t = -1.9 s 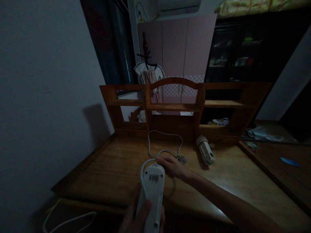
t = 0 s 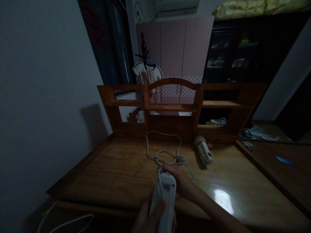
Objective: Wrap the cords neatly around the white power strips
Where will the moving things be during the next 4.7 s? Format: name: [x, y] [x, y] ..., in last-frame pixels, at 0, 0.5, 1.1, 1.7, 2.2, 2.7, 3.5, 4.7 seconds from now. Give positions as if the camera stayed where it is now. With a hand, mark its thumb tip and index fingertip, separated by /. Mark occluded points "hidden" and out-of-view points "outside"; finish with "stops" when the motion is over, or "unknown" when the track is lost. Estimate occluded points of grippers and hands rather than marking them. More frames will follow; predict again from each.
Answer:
white power strip with cord: [164, 204] [147, 195] [164, 206] [166, 207] [164, 206] [166, 205] [177, 213] [180, 206]
left hand: [161, 195]/[162, 191] [150, 177]/[150, 174] [171, 201]/[167, 186] [164, 198]/[162, 189] [166, 193]/[164, 185] [172, 191]/[173, 185] [183, 209]/[180, 196] [183, 198]/[181, 194]
right hand: [164, 178]/[159, 177] [165, 189]/[163, 187] [177, 203]/[175, 196] [181, 203]/[168, 176] [178, 196]/[169, 173] [179, 208]/[175, 205] [170, 188]/[170, 176] [168, 179]/[169, 171]

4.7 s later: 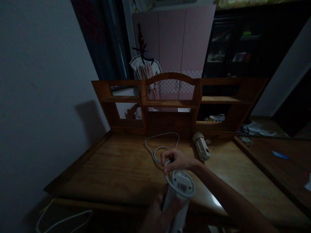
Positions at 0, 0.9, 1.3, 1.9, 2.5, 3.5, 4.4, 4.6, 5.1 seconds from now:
white power strip with cord: [177, 203] [167, 201] [166, 202] [169, 196] [171, 196] [162, 198] [153, 194] [146, 194] [97, 199]
left hand: [180, 195]/[179, 190] [170, 187]/[172, 187] [170, 188]/[158, 175] [173, 196]/[162, 177] [176, 195]/[165, 174] [155, 180]/[166, 186] [148, 173]/[160, 186] [142, 175]/[148, 178] [95, 181]/[95, 180]
right hand: [165, 176]/[166, 168] [162, 177]/[159, 175] [169, 162]/[162, 172] [169, 171]/[168, 172] [170, 169]/[170, 171] [171, 176]/[162, 183] [168, 174]/[168, 180] [165, 176]/[164, 180] [145, 170]/[146, 170]

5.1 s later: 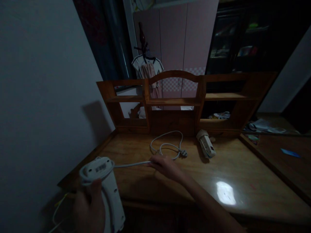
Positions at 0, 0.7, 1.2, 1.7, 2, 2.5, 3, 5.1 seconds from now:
white power strip with cord: [106, 194] [147, 185] [149, 189] [141, 189] [140, 192] [146, 191] [151, 188] [134, 190]
left hand: [103, 177]/[103, 176] [148, 191]/[149, 179] [160, 202]/[148, 186] [142, 168]/[146, 173] [141, 173]/[150, 179] [154, 190]/[153, 181] [148, 202]/[153, 174] [143, 197]/[127, 179]
right hand: [150, 167]/[151, 167] [142, 177]/[145, 168] [152, 166]/[149, 167] [151, 175]/[155, 171] [152, 174]/[155, 168] [161, 172]/[158, 168] [166, 168]/[165, 165] [149, 166]/[147, 168]

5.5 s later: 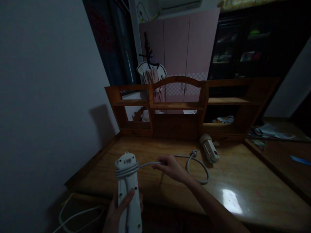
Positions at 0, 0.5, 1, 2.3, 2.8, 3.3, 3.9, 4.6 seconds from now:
white power strip with cord: [129, 193] [128, 195] [135, 193] [136, 177] [180, 207] [158, 184] [145, 170] [162, 188]
left hand: [135, 189]/[135, 186] [136, 193]/[134, 188] [140, 195]/[140, 190] [135, 186]/[131, 172] [172, 221]/[177, 196] unknown
right hand: [152, 166]/[155, 170] [145, 181]/[156, 170] [147, 177]/[155, 178] [166, 186]/[156, 181] [169, 175]/[163, 174] [168, 159]/[166, 160] [169, 163]/[172, 167] [177, 178]/[172, 180]

